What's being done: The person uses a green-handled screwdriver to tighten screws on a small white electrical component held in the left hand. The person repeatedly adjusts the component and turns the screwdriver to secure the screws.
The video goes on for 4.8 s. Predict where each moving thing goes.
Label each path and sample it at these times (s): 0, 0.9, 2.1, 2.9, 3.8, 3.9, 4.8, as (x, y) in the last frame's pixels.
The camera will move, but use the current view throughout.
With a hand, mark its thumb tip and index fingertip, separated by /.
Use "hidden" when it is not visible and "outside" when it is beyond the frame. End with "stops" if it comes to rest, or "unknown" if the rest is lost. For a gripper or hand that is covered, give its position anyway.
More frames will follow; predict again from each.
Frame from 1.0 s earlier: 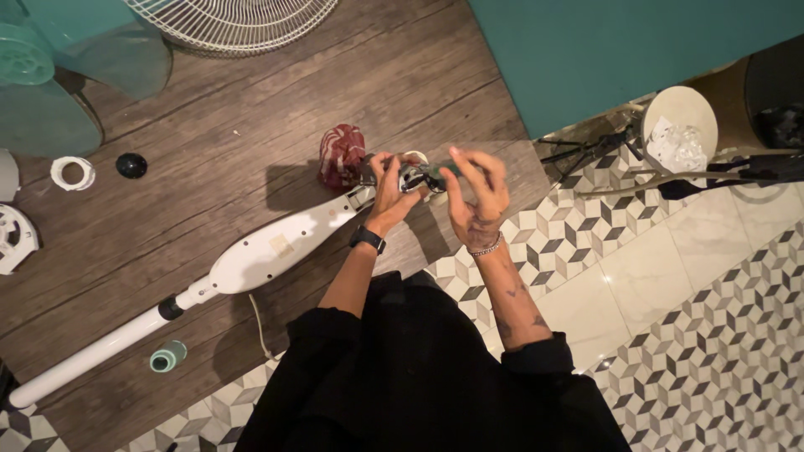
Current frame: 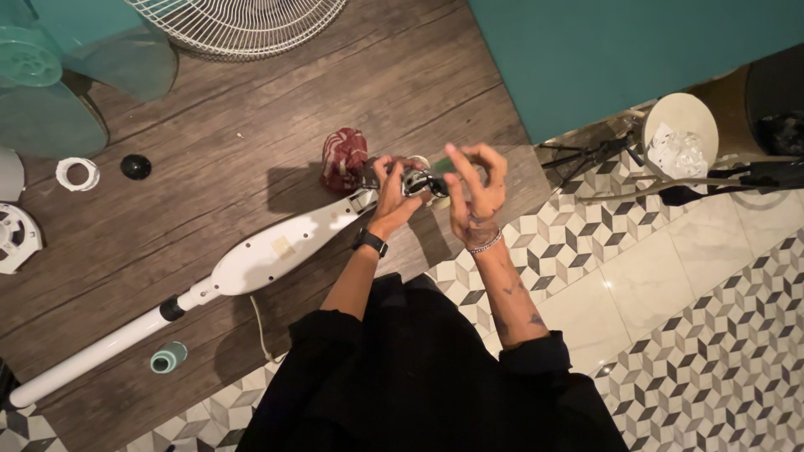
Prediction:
green-handled screwdriver: (440, 166) (442, 169) (457, 203) (571, 307) (574, 279) (570, 281) (540, 239)
white and metal fan motor assembly: (421, 182) (421, 180) (421, 172) (429, 167) (431, 160) stops
left hand: (429, 197)/(418, 169) (426, 191)/(411, 165) (430, 183)/(417, 158) (437, 171)/(420, 149) (432, 165)/(415, 144) (434, 164)/(415, 144) (434, 160)/(419, 139)
right hand: (450, 171)/(452, 148) (458, 174)/(460, 147) (453, 165)/(452, 138) (469, 173)/(466, 158) (461, 158)/(466, 133) (467, 160)/(469, 137) (457, 145)/(459, 117)

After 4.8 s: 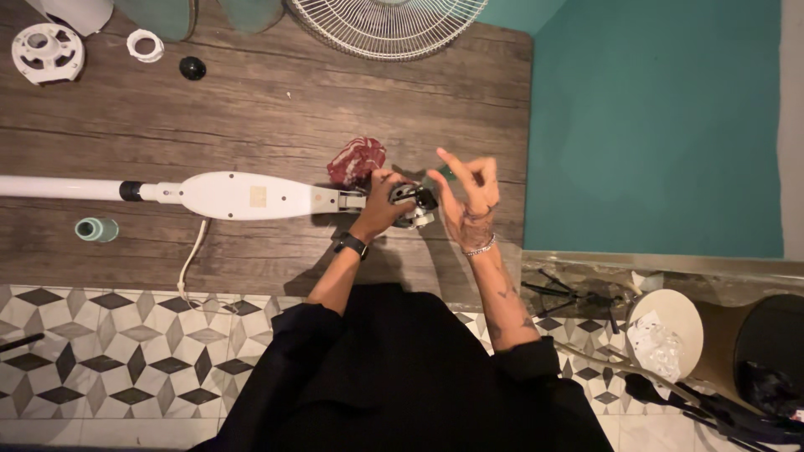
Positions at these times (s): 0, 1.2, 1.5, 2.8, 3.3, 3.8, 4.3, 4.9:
green-handled screwdriver: (441, 173) (440, 194) (474, 176) (474, 200) stops
right hand: (432, 173)/(444, 145) (433, 177)/(453, 157) (502, 144)/(521, 134) (462, 216)/(478, 210) (432, 234)/(461, 187) (401, 214)/(414, 178) (402, 205)/(412, 170) (388, 209)/(426, 171)

